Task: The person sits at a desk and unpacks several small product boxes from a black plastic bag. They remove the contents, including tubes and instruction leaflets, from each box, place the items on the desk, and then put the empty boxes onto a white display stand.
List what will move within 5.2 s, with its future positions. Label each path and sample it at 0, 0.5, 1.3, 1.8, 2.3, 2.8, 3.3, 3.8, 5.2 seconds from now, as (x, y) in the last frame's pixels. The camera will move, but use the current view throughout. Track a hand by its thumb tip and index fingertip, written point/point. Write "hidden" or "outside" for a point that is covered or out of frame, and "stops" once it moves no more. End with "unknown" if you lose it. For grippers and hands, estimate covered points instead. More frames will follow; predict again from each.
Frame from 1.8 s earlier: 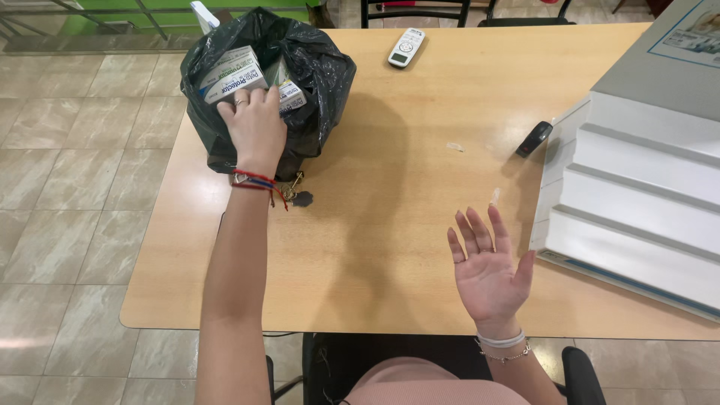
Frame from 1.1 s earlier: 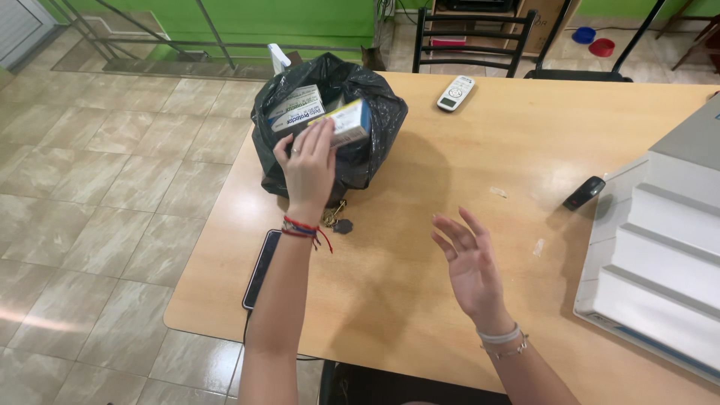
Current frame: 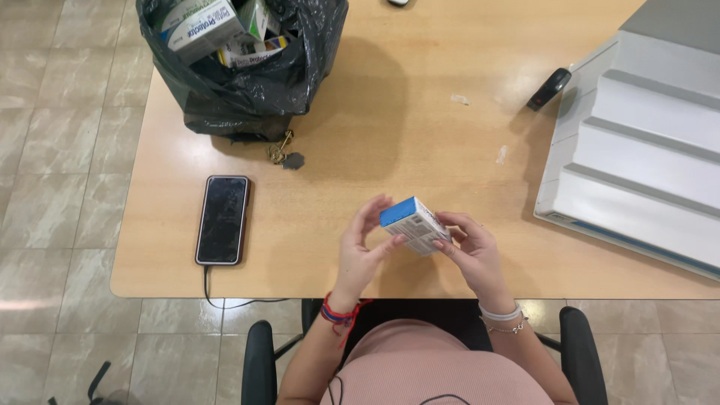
white and blue Peto Protector box: (415, 226) (427, 226) (426, 216) (430, 209) (437, 181) (420, 154) (426, 138) (429, 132) (480, 111)
left hand: (407, 237)/(383, 196) (405, 236)/(396, 213) (437, 222)/(417, 184) (419, 198)/(417, 193) (373, 162)/(381, 159) (400, 165)/(398, 166) (416, 172)/(402, 156) (415, 171)/(404, 149) (383, 201)/(378, 200)
right hand: (431, 242)/(438, 214) (434, 240)/(449, 208) (436, 218)/(436, 194) (441, 213)/(437, 193) (458, 195)/(462, 165) (422, 149)/(406, 118) (439, 106)/(423, 91) (444, 98)/(427, 85) (532, 70)/(504, 55)

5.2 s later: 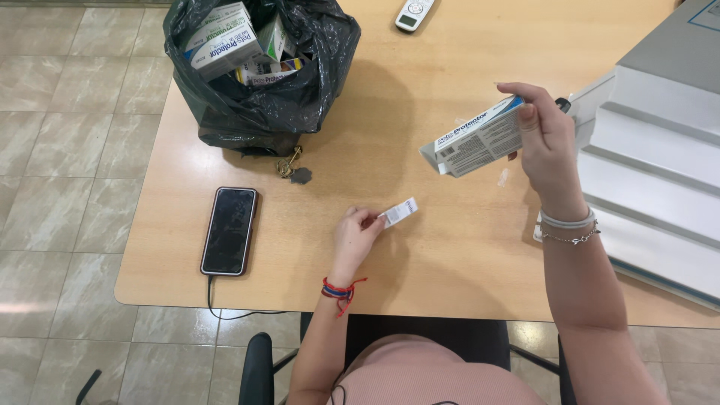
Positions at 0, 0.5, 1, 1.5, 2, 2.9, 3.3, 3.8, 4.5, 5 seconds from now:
white and blue Peto Protector box: (481, 139) (480, 146) (480, 158) (490, 165) (455, 192) (462, 192) stops
white and yellow instruction leaflet: (398, 211) (391, 212) (391, 212) (391, 212) (391, 212) (378, 212) (385, 207) (402, 216) (430, 226) (420, 210)
small white tube: hidden hidden (435, 192) (410, 192) (369, 200) (356, 206) stops
left hand: (386, 220)/(381, 219) (425, 200)/(417, 189) (419, 197)/(422, 194) (392, 205)/(389, 204) (360, 216)/(357, 217) (346, 220)/(346, 220) (345, 224)/(345, 221) (408, 224)/(388, 198) (418, 248)/(425, 225) (411, 239)/(413, 218)
right hand: (531, 105)/(505, 89) (528, 107)/(502, 91) (534, 119)/(501, 109) (541, 132)/(516, 127) (481, 181)/(483, 179) (387, 216)/(383, 201) (391, 216)/(388, 205) (410, 220)/(405, 213) (427, 209)/(455, 194) (411, 220)/(420, 187)

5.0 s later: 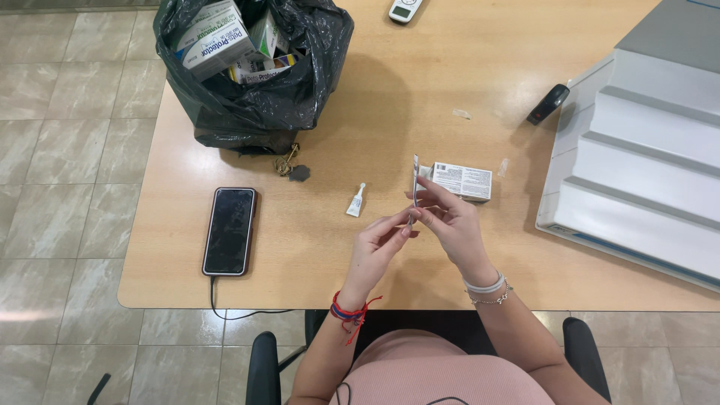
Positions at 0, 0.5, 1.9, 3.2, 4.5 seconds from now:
white and yellow instruction leaflet: (415, 198) (409, 194) (405, 213) (410, 210) (404, 221)
left hand: (410, 230)/(412, 209) (412, 229)/(407, 205) (403, 217)/(394, 208) (412, 194)/(390, 184) (350, 241)/(392, 215)
right hand: (409, 211)/(418, 177) (407, 221)/(409, 184) (417, 204)/(415, 194) (425, 210)/(419, 203) (439, 215)/(431, 215)

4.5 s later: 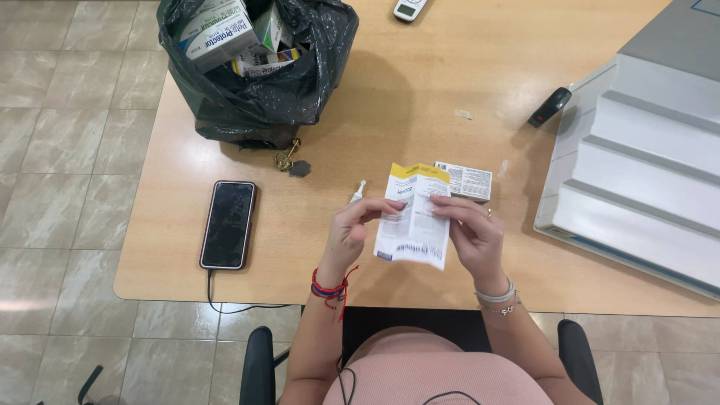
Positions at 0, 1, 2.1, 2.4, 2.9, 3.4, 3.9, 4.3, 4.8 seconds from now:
white and yellow instruction leaflet: (413, 216) (405, 226) (409, 204) (411, 209) (413, 204) (410, 211) (416, 205) (401, 197) (408, 199)
left hand: (353, 237)/(394, 213) (396, 230)/(404, 222) (407, 200)/(392, 177) (396, 195)/(379, 177) (417, 237)/(408, 175) (404, 243)/(390, 177) (406, 248)/(362, 174) (399, 242)/(364, 179) (396, 242)/(374, 186)
right hand: (442, 214)/(434, 213) (413, 231)/(410, 168) (414, 184)/(415, 176) (425, 178)/(417, 179) (418, 206)/(438, 161) (415, 254)/(434, 165) (412, 246)/(452, 159) (431, 214)/(471, 142) (442, 197)/(449, 135)

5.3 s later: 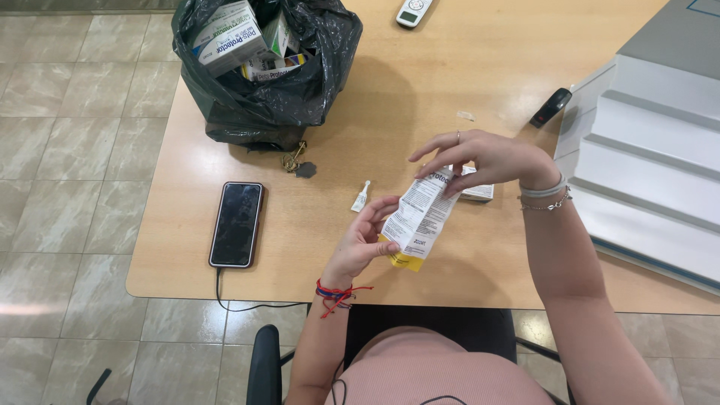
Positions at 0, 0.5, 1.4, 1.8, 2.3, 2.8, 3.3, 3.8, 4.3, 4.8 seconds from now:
white and yellow instruction leaflet: (420, 216) (416, 206) (397, 203) (390, 183) (402, 195) (343, 193) (342, 187) (382, 207) (381, 217) (396, 213)
small white tube: (361, 198) (361, 198) (361, 198) (361, 198) (361, 198) (361, 198) (353, 178) (382, 190) (361, 241) (370, 237)
left hand: (403, 249)/(396, 197) (415, 240)/(405, 200) (389, 191)/(400, 186) (392, 184)/(386, 175) (404, 202)/(397, 196) (346, 199)/(341, 195) (343, 200)/(340, 195) (371, 208)/(375, 210) (373, 216)/(381, 222) (393, 219)/(381, 207)
right hand: (445, 193)/(419, 178) (435, 179)/(425, 176) (414, 174)/(402, 172) (413, 142)/(391, 120) (399, 178)/(407, 146) (376, 190)/(370, 174) (374, 179)/(369, 170) (437, 172)/(438, 167) (417, 232)/(412, 231) (417, 232)/(416, 227)

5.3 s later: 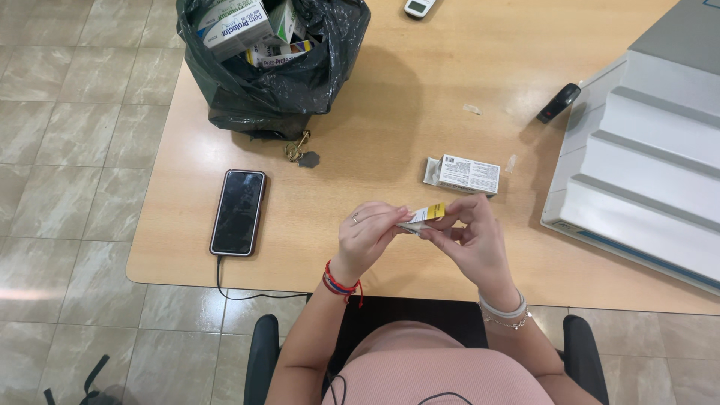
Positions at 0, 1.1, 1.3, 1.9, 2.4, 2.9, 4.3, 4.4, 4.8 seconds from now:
white and blue Peto Protector box: (468, 175) (468, 175) (485, 170) (477, 152) (445, 168) (446, 180) (422, 189) stops
white and yellow instruction leaflet: (420, 218) (474, 197) (492, 188) (533, 188) (512, 192) (464, 193) hidden hidden hidden
left hand: (411, 222)/(407, 208) (438, 180)/(437, 155) (451, 182)/(437, 171) (425, 157)/(421, 153) (413, 165)/(402, 165) (422, 191)/(440, 172) (419, 195)/(423, 159) (420, 196)/(419, 161) (423, 196)/(415, 157)
right hand: (424, 233)/(449, 213) (479, 203)/(489, 192) (495, 192)/(506, 184) (519, 198)/(549, 168) (493, 198)/(512, 190) (458, 199)/(457, 186) (427, 176)/(429, 175) stops

